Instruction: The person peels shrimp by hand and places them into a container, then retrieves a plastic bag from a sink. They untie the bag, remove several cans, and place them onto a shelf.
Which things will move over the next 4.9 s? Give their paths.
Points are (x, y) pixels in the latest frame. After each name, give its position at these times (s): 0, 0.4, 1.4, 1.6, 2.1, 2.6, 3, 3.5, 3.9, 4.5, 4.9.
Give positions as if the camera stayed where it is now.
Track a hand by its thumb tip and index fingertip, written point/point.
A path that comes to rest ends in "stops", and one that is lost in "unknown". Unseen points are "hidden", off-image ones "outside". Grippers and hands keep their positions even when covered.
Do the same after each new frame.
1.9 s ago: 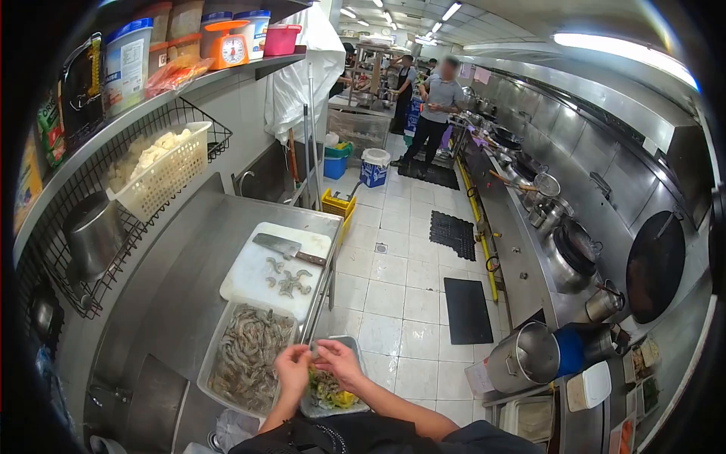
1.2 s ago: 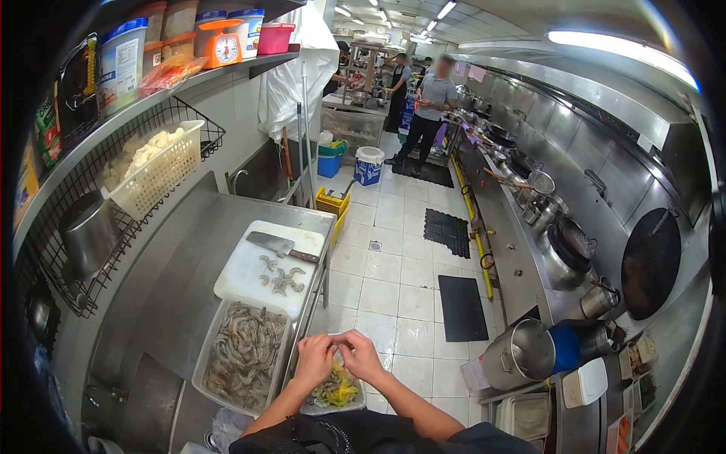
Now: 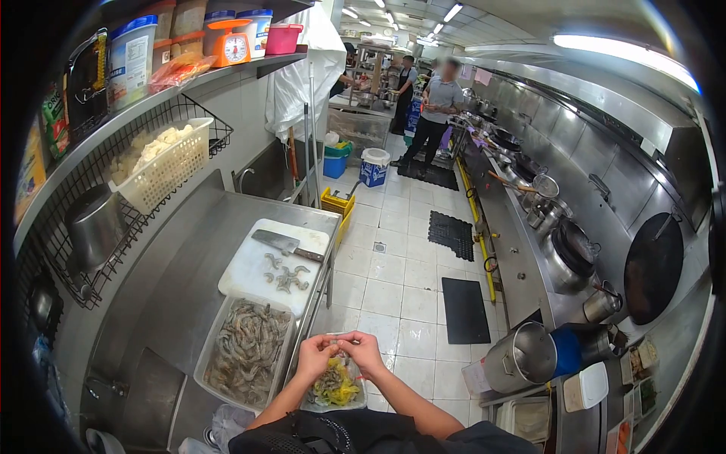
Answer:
raw grey shrimp: (337, 339) (329, 347) (344, 343) (335, 344) (350, 326) hidden hidden hidden hidden hidden hidden
raw grey shrimp: hidden hidden hidden hidden hidden hidden hidden hidden hidden (297, 338) (329, 335)
left hand: (338, 347)/(339, 339) (331, 346)/(333, 343) (340, 355)/(340, 348) (336, 350)/(336, 352) (332, 358)/(329, 363) (224, 354)/(224, 352) (222, 369)/(220, 364) (233, 362)/(230, 361) (238, 365)/(234, 362) (300, 347)/(295, 344) (327, 340)/(329, 331)
right hand: (339, 341)/(337, 339) (334, 346)/(334, 343) (344, 344)/(346, 334) (332, 346)/(337, 338) (348, 328)/(354, 321) (347, 357)/(345, 354) (314, 335)/(314, 326) (329, 351)/(330, 347) (308, 355)/(308, 351) (302, 338)/(299, 332) (334, 336)/(331, 332)

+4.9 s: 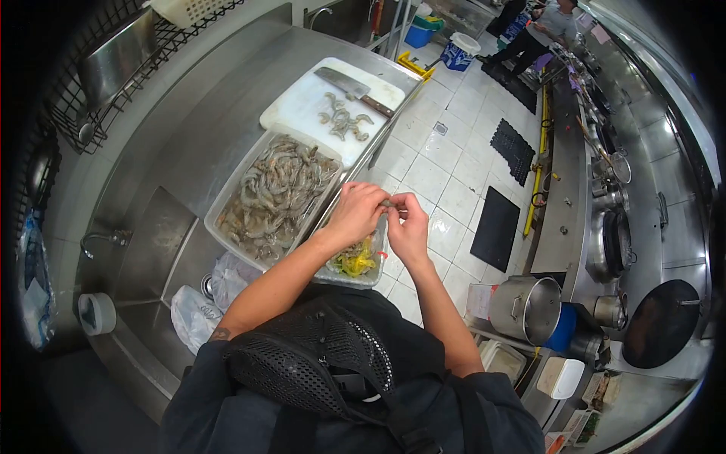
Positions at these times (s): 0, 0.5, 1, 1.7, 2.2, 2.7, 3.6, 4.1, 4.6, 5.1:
raw grey shrimp: (387, 203) (404, 219) (385, 215) (386, 216) (388, 208) (394, 202) (389, 212) (390, 209) (389, 243) hidden
left hand: (382, 208)/(388, 198) (385, 219)/(388, 212) (381, 215)/(388, 206) (365, 217)/(377, 206) (389, 222)/(382, 223) (390, 217)/(390, 227) (385, 221)/(394, 204) (386, 207)/(388, 208) (356, 224)/(359, 217) (248, 207)/(248, 200)
right hand: (391, 206)/(391, 201) (410, 210)/(407, 206) (391, 211)/(391, 209) (393, 218)/(393, 211) (394, 207)/(400, 201) (395, 204)/(402, 198) (393, 215)/(389, 210) (390, 213)/(394, 207) (395, 244)/(396, 236) (376, 158)/(390, 141)

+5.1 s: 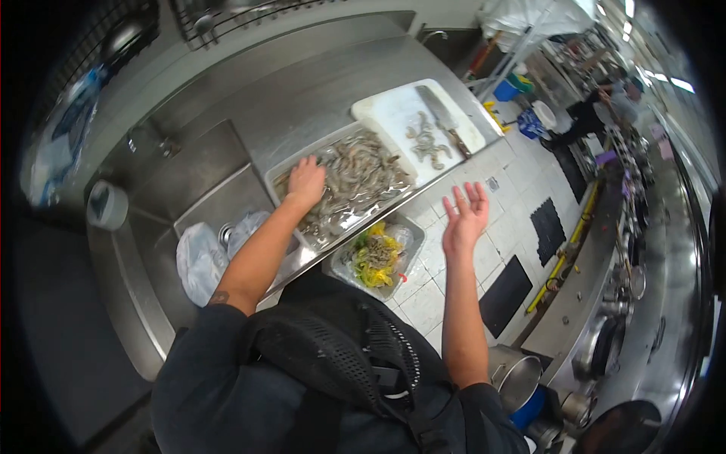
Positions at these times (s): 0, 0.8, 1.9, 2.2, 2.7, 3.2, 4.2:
raw grey shrimp: hidden (437, 229) (436, 241) (432, 248) (436, 238) (449, 238) hidden
left hand: (316, 181)/(319, 174) (430, 231)/(438, 215) (435, 246)/(440, 239) (429, 245)/(432, 245) (420, 228)/(425, 226) (443, 251)/(441, 249) (333, 211)/(332, 206)
right hand: (461, 194)/(475, 185) (447, 242)/(450, 233) (444, 244)/(444, 243) (435, 250)/(438, 251) (444, 253)/(446, 246) (451, 245)/(454, 239) (453, 213)/(455, 202)

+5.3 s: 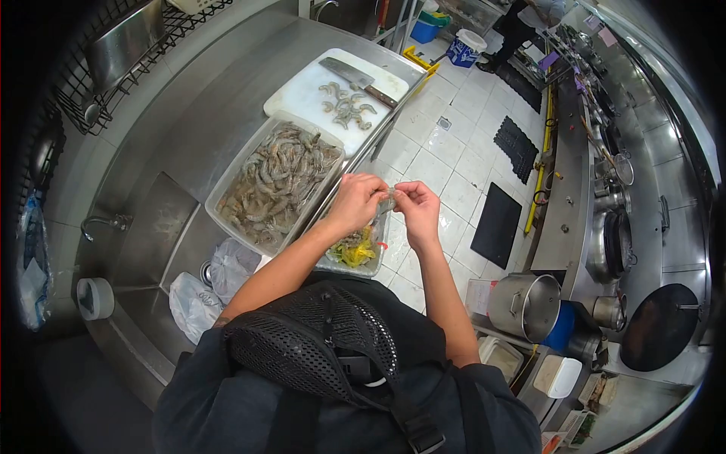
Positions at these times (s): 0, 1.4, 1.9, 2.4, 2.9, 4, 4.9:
left hand: (384, 196)/(384, 193) (364, 187)/(372, 180) (383, 206)/(383, 206) (382, 210)/(380, 209) (372, 203)/(375, 189) (383, 207)/(383, 205) (383, 207)/(386, 202)
right hand: (397, 191)/(396, 189) (391, 206)/(391, 197) (389, 201)/(390, 193) (394, 198)/(402, 194) (388, 209)/(389, 200) stops

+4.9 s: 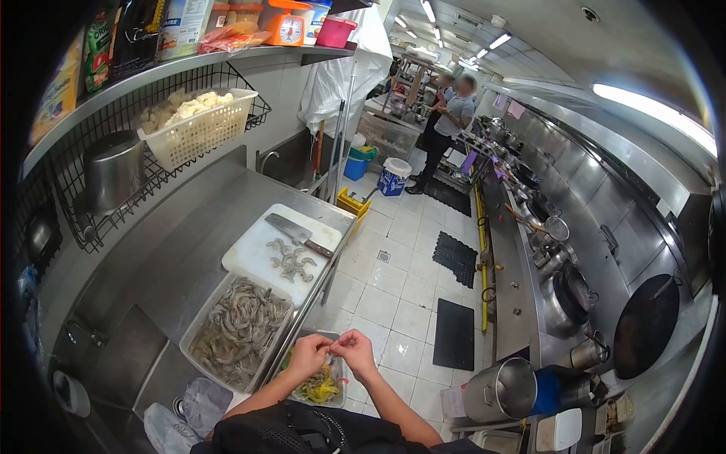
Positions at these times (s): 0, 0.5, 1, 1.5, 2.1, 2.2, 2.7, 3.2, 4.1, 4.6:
raw grey shrimp: (334, 345) (343, 342) (331, 368) hidden hidden hidden hidden hidden hidden hidden
left hand: (329, 346)/(331, 342) (314, 343)/(317, 339) (224, 347)/(219, 339) (223, 352)/(222, 349) (217, 337)/(214, 336) (221, 340)/(216, 337) (222, 354)/(222, 344) (204, 316)/(202, 309) (338, 336)/(342, 322) (328, 341)/(327, 340)
right hand: (332, 345)/(339, 340) (335, 345)/(338, 339) (332, 363)/(334, 359) (332, 297)/(337, 282) (292, 339)/(290, 335) (292, 339)/(289, 335) (302, 344)/(300, 341) (301, 344)/(299, 340) (347, 333)/(346, 327) (338, 334)/(337, 330)

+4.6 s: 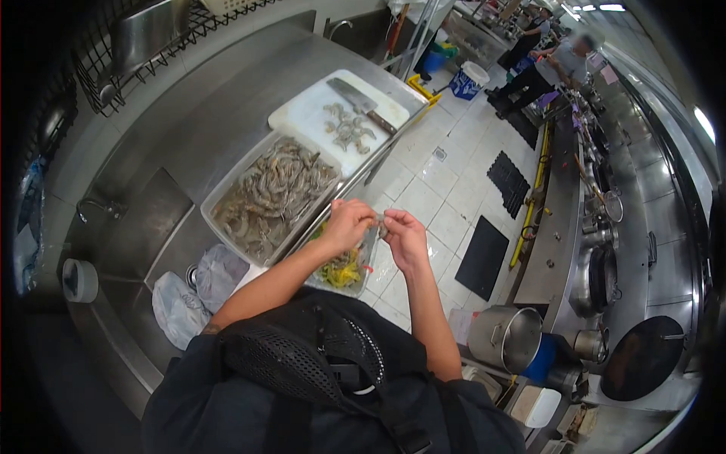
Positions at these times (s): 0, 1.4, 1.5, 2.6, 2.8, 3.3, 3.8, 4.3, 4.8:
raw grey shrimp: (380, 222) (383, 212) (386, 210) (375, 197) hidden hidden hidden hidden hidden
raw grey shrimp: hidden hidden hidden hidden hidden (262, 207) (367, 206) (381, 211) (390, 224)
left hand: (374, 223)/(373, 222) (364, 220)/(372, 207) (379, 221)/(382, 210) (245, 221)/(240, 220) (243, 221)/(239, 219) (267, 205)/(259, 212) (355, 197)/(355, 196) (378, 216)/(378, 211) (364, 229)/(367, 222)
right hand: (387, 218)/(387, 213) (386, 217)/(391, 206) (389, 213)/(396, 204) (384, 210)/(390, 199) (384, 186)/(392, 175) (345, 223)/(346, 214) (373, 212)/(376, 201) (387, 215)/(388, 204) (399, 219)/(396, 213)

